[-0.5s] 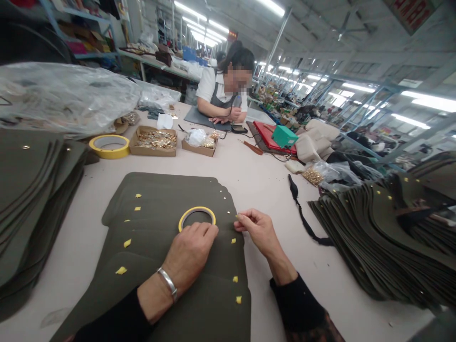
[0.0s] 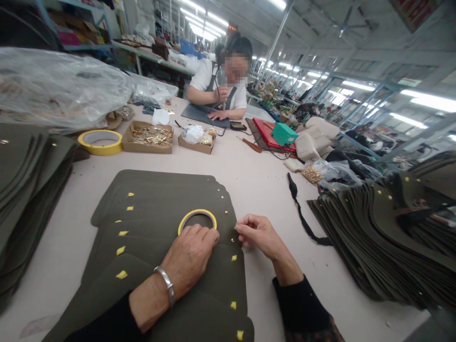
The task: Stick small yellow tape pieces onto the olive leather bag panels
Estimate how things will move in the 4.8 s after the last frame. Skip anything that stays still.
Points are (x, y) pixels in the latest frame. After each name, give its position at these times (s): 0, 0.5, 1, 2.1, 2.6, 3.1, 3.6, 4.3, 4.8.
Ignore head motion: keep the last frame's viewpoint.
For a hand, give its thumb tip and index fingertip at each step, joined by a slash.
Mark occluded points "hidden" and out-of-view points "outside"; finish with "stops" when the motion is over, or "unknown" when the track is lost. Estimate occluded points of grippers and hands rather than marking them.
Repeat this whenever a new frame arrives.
yellow tape roll: (197, 226) (197, 228) (198, 228) (193, 232) (199, 234) (198, 232) (195, 230) (197, 231) (174, 212)
left hand: (211, 240)/(214, 247) (210, 244)/(213, 251) (212, 245)/(214, 252) (208, 245)/(211, 250) (214, 247)/(224, 222) (213, 245)/(217, 247) (207, 248)/(211, 254) (208, 250)/(212, 255) (191, 227)/(196, 228)
right hand: (234, 227)/(236, 231) (234, 242)/(234, 245) (234, 241)/(232, 237) (235, 261)/(233, 268) (228, 248)/(218, 244) (229, 245)/(221, 250) (232, 227)/(231, 232) (234, 229)/(229, 226) (231, 230)/(228, 238)

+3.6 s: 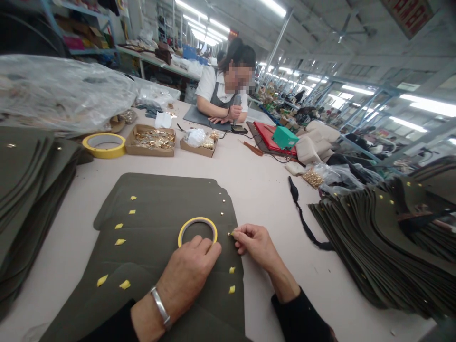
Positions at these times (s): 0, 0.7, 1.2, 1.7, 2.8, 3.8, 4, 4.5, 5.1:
yellow tape roll: (197, 235) (199, 236) (176, 216) (197, 232) (191, 224) (187, 229) (187, 228) (189, 232) (197, 232)
left hand: (209, 253)/(213, 259) (210, 255)/(214, 260) (193, 231)/(198, 232) (211, 242)/(220, 222) (205, 240)/(207, 245) (197, 244)/(205, 250) (199, 243)/(205, 249) (205, 242)/(213, 241) (207, 245)/(215, 242)
right hand: (233, 232)/(233, 237) (236, 234)/(231, 230) (233, 234)/(230, 243) (233, 243)/(226, 238) (233, 234)/(231, 238) (231, 247)/(225, 251) (230, 243)/(227, 251) (231, 247)/(225, 249) (224, 243)/(216, 248)

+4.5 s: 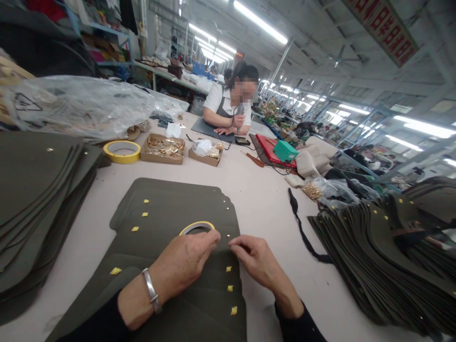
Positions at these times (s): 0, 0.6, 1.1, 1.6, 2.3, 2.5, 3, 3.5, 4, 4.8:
yellow tape roll: (197, 235) (205, 235) (205, 230) (199, 234) (196, 228) (182, 215) (197, 225) (205, 228) (208, 228) (201, 228)
left hand: (211, 245)/(218, 245) (214, 248)/(221, 246) (217, 245)/(217, 253) (211, 252)/(213, 256) (204, 241)/(209, 244) (194, 224)/(199, 227) (209, 233)/(219, 215) (213, 241)/(222, 233) (221, 244)/(220, 251) (212, 246)/(215, 249)
right hand: (235, 251)/(229, 254) (229, 247)/(222, 251) (230, 236)/(230, 239) (230, 236)/(227, 241) (230, 237)/(225, 240) (231, 237)/(226, 241) (229, 235)/(223, 231) (227, 241)/(219, 245) (235, 230)/(236, 234) (237, 231)/(237, 223)

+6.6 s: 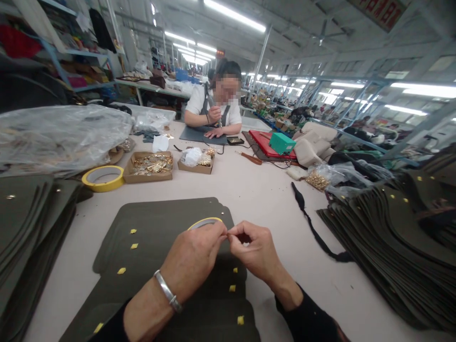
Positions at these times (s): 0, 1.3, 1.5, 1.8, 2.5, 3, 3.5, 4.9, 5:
yellow tape roll: (205, 231) (198, 230) (190, 220) (186, 220) (199, 225) (204, 226) (206, 229) (191, 235) (191, 235)
left hand: (223, 236)/(222, 245) (212, 241)/(214, 246) (207, 230)/(207, 234) (201, 228)/(201, 232) (210, 234)/(217, 227) (216, 241)/(222, 236) (217, 244)/(219, 251) (205, 245)/(209, 251) (205, 245)/(210, 251)
right hand: (233, 236)/(228, 239) (235, 237)/(230, 240) (234, 235)/(230, 239) (233, 248)/(230, 252) (230, 235)/(225, 233) (228, 239)/(221, 243) (229, 234)/(230, 238) (230, 240)/(227, 233) (232, 239)/(229, 237)

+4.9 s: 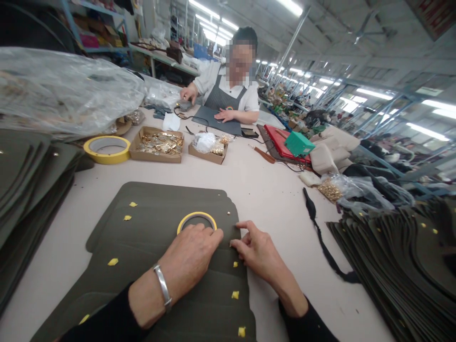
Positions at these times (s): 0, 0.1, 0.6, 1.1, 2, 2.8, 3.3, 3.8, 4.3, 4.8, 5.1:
yellow tape roll: (197, 228) (197, 228) (195, 228) (205, 224) (207, 226) (201, 222) (201, 220) (185, 209) (188, 209) (209, 221) (206, 224)
left hand: (211, 242)/(215, 249) (211, 242)/(215, 249) (208, 244)/(213, 253) (219, 238)/(230, 231) (223, 238)/(224, 247) (212, 239)/(217, 245) (214, 233)/(216, 239) (200, 218)/(201, 222) (204, 220)/(208, 221) (223, 234)/(230, 217) (221, 235)/(223, 240)
right hand: (237, 241)/(235, 232) (240, 240)/(237, 238) (236, 246)/(230, 249) (239, 239)/(231, 233) (235, 238)/(232, 241) (235, 231)/(231, 232) (234, 231)/(229, 235) (237, 228)/(234, 225) (235, 252)/(228, 253) (234, 235)/(225, 235) (236, 237)/(228, 239)

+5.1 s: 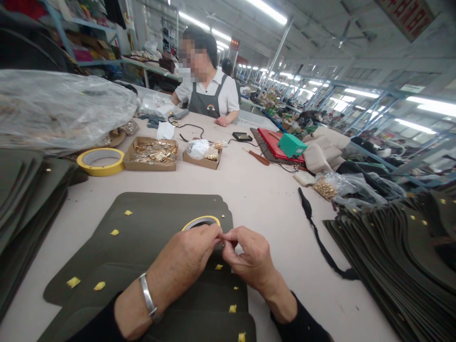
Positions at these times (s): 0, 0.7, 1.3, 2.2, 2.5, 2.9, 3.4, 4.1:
yellow tape roll: (202, 230) (191, 228) (190, 231) (201, 229) (204, 229) (199, 232) (198, 229) (195, 229)
left hand: (216, 240)/(219, 246) (204, 242)/(208, 247) (202, 244)/(208, 248) (214, 242)/(227, 221) (218, 244)/(228, 227) (215, 241)/(217, 247) (214, 240)/(216, 245) (208, 243)/(211, 249)
right hand: (231, 241)/(223, 244) (227, 249)/(228, 254) (230, 242)/(227, 237) (233, 238)/(225, 236) (230, 243)/(222, 245) (231, 241)/(223, 245) (235, 226)/(235, 231) (236, 227)/(234, 223)

